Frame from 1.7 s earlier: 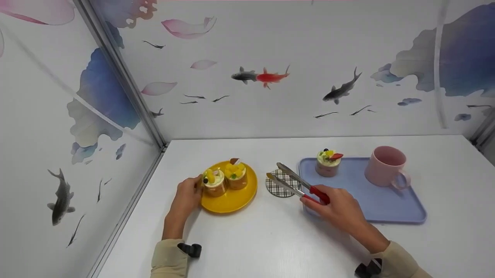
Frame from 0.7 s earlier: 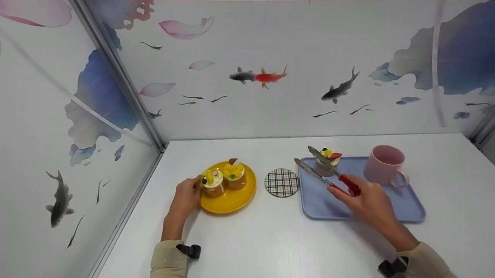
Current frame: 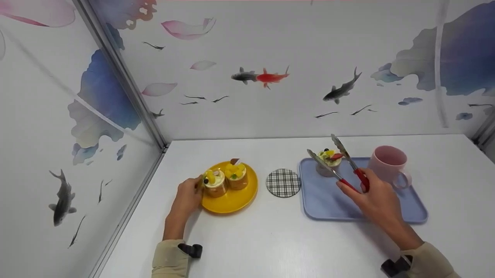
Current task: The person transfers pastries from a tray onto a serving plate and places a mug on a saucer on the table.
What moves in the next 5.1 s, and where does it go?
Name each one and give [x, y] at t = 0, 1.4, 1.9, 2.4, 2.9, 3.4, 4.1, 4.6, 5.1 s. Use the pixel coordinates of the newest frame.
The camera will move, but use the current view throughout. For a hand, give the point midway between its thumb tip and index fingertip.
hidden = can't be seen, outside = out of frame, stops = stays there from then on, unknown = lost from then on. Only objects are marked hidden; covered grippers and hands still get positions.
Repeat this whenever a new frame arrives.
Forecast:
metal tongs with red handles: [346, 174] [347, 179] [348, 180] [348, 180] [347, 179] [343, 181] [335, 183] [322, 188] [315, 191]
small cake with strawberry topping: [329, 163] [329, 163] [329, 162] [329, 161] [328, 161] [322, 163] [312, 166] [298, 172] [290, 175]
right hand: [350, 181] [351, 191] [350, 188] [350, 188] [349, 188] [345, 189] [338, 193] [324, 194] [316, 198]

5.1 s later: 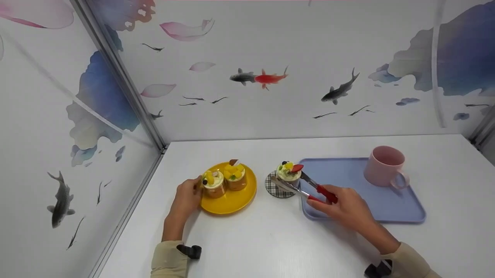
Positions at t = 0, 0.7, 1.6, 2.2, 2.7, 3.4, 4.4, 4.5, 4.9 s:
metal tongs with red handles: [313, 192] [298, 196] [282, 197] [274, 200] [273, 202] [274, 203] [278, 205] [279, 205] [284, 201]
small cake with strawberry topping: [288, 175] [273, 179] [258, 181] [248, 185] [241, 188] [240, 188] [229, 188] stops
right hand: [315, 198] [300, 200] [285, 205] [278, 208] [276, 211] [279, 210] [280, 211] [281, 211] [287, 207]

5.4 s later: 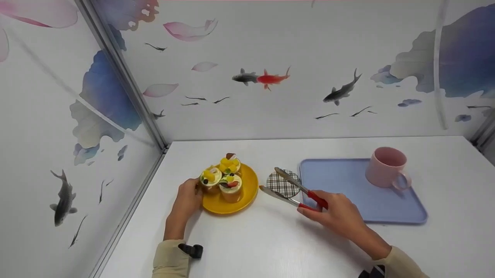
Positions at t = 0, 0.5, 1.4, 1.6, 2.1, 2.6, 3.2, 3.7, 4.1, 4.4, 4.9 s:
metal tongs with red handles: [303, 198] [322, 200] [351, 204] [357, 204] [367, 207] [378, 214] [401, 222] [407, 224] [408, 229] stops
left hand: [207, 184] [207, 184] [207, 184] [207, 184] [207, 184] [207, 185] [207, 185] [207, 185] [201, 176] [203, 167] [233, 163]
right hand: [306, 206] [324, 204] [352, 209] [358, 208] [367, 210] [379, 216] [402, 225] [411, 229] [411, 235] [411, 238] [409, 227]

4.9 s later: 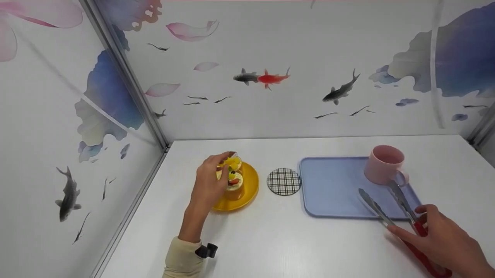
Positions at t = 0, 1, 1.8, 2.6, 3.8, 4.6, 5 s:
pink mug: [384, 164] [384, 164] [383, 165] [383, 165] [379, 158] [365, 154] [355, 153]
left hand: [234, 161] [279, 182] [285, 182] [283, 183] stops
right hand: [407, 223] [406, 177] [398, 175] [399, 174] [395, 166] [382, 162] [372, 161]

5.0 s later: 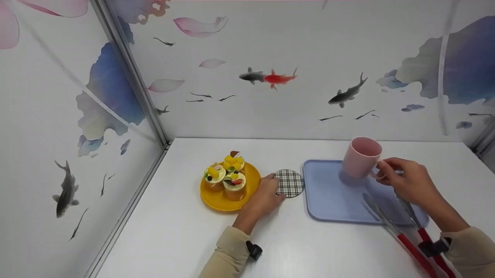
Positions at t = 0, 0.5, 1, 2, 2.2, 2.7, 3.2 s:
pink mug: [361, 158] [347, 157] [332, 160] [304, 170] [299, 169] [292, 170] [288, 170]
right hand: [378, 165] [362, 165] [348, 169] [319, 178] [314, 178] [305, 178] [302, 178]

